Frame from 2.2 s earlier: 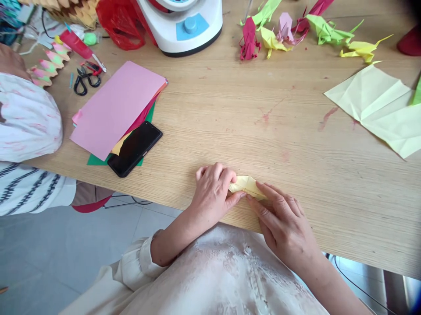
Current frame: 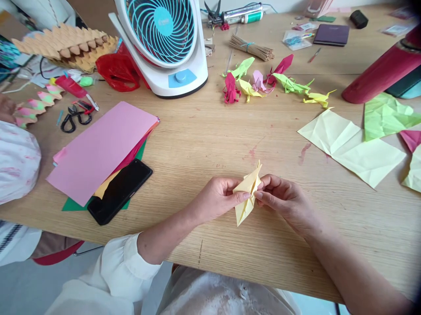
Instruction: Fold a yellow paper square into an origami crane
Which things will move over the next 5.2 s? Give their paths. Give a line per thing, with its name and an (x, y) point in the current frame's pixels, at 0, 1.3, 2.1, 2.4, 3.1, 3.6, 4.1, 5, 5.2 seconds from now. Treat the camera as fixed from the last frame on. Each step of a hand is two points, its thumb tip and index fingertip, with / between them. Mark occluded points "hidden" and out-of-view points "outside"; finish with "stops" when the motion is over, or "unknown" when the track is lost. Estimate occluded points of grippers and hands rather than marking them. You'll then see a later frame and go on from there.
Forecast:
yellow folded origami paper: (247, 192) (248, 195) (248, 194) (246, 194) (246, 195) (243, 193) (245, 197) (245, 201) (243, 202)
left hand: (255, 195)/(255, 199) (253, 200)/(256, 204) (254, 203)/(256, 200) (259, 208)/(252, 204) (260, 204)/(252, 204) (259, 203)/(249, 202) (257, 207)/(244, 211) (255, 214)/(252, 212) (254, 215)/(249, 213)
right hand: (255, 193)/(257, 194) (252, 205)/(257, 201) (247, 203)/(253, 200) (249, 204)/(254, 202) (250, 202)/(254, 200) (254, 198)/(257, 198) (248, 206)/(254, 201) (255, 208)/(257, 204) (254, 208)/(253, 207)

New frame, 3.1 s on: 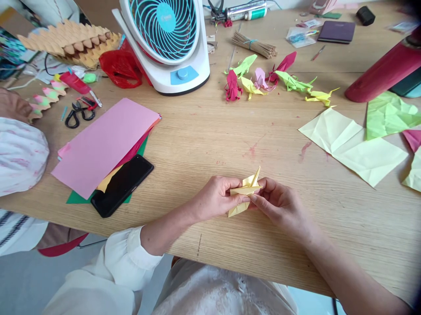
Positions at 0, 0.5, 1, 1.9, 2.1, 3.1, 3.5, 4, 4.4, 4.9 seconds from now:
yellow folded origami paper: (245, 191) (242, 189) (243, 193) (244, 197) (242, 198) (249, 189) (244, 194) (245, 195) (239, 182) (241, 188)
left hand: (258, 200)/(250, 200) (257, 199)/(247, 198) (255, 203)/(242, 207) (253, 209)/(250, 208) (252, 211)/(247, 209) (251, 196)/(249, 204) (254, 203)/(248, 207) (252, 203)/(246, 207) (252, 184)/(247, 186) (256, 193)/(248, 189)
right hand: (248, 198)/(252, 196) (252, 193)/(255, 194) (246, 201)/(252, 197) (253, 203)/(255, 199) (252, 204)/(251, 203) (249, 193)/(259, 198) (257, 196)/(261, 199) (265, 183)/(269, 193) (259, 185)/(257, 193) (246, 193)/(250, 203)

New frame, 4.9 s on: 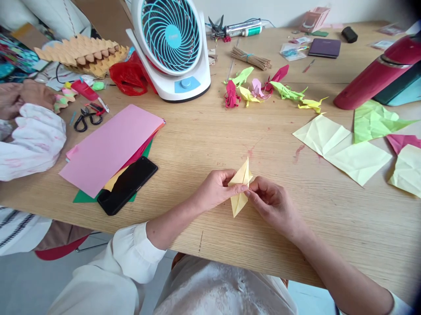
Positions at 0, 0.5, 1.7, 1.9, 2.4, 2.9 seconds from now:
yellow folded origami paper: (240, 186) (236, 183) (227, 172) (230, 175) (240, 189) (241, 194)
left hand: (254, 189)/(247, 187) (246, 180)/(238, 182) (237, 164)/(229, 169) (241, 168)/(234, 173) (252, 183)/(243, 184) (251, 183)/(240, 186)
right hand: (245, 190)/(248, 200) (243, 199)/(249, 203) (237, 209)/(246, 217) (239, 197)/(245, 201) (244, 191)/(248, 197) (243, 192)/(248, 200)

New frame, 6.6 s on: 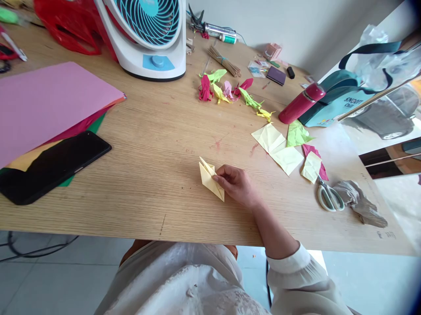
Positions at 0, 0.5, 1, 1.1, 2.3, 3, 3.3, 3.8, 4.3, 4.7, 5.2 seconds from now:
yellow folded origami paper: (211, 179) (221, 184) (218, 198) (217, 198) (216, 191) (210, 191) stops
right hand: (214, 178)/(218, 183) (222, 177)/(224, 186) (215, 192)/(220, 199) (213, 192)/(218, 198) (217, 203)/(216, 201) (220, 204)/(215, 204) (221, 205)/(216, 205) (220, 207)/(211, 201) (221, 205)/(217, 207) (221, 202)/(217, 204) (220, 199)/(218, 201)

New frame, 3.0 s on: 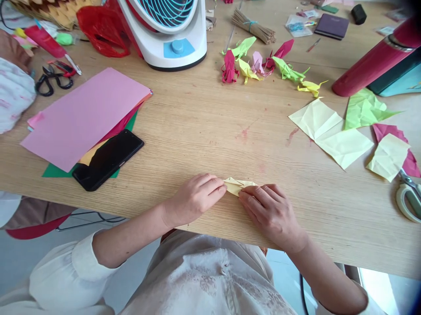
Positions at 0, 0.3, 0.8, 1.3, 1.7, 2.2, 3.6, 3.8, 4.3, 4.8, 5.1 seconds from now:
left hand: (222, 193)/(227, 190) (219, 184)/(222, 184) (226, 191)/(227, 189) (227, 192)/(225, 193) (232, 192)/(229, 194) (226, 188)/(227, 189) (229, 184)/(228, 186) (228, 183)/(225, 184) (225, 182)/(223, 184) (222, 182)/(219, 184) (219, 181)/(218, 183)
right hand: (247, 200)/(241, 199) (248, 201)/(242, 201) (246, 203)/(236, 196) (247, 201)/(243, 202) (248, 198)/(243, 200) (247, 194)/(244, 197) (246, 191)/(245, 196) stops

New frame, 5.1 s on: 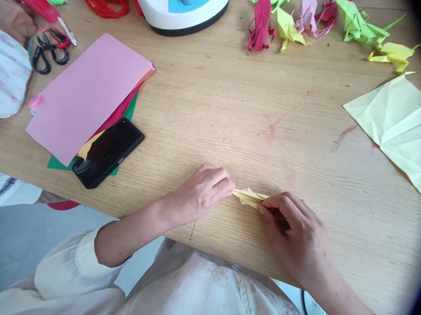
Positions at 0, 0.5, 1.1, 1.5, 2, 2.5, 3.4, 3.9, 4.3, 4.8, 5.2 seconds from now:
left hand: (231, 192)/(229, 194) (230, 190)/(230, 195) (232, 189)/(228, 195) (239, 195)/(239, 197) (244, 194)/(236, 196) (244, 195)/(235, 197) (247, 196)/(240, 197) (247, 197)/(243, 200) (246, 196)/(243, 197) (245, 194)/(242, 194) (244, 191)/(240, 192)
right hand: (266, 208)/(266, 215) (266, 209)/(265, 215) (265, 209)/(266, 217) (264, 209)/(267, 218) (264, 207)/(268, 214) (266, 206)/(269, 218) (269, 210)/(263, 212) (269, 212)/(257, 207) (266, 210)/(257, 206) (259, 204)/(263, 212) (260, 202)/(267, 214)

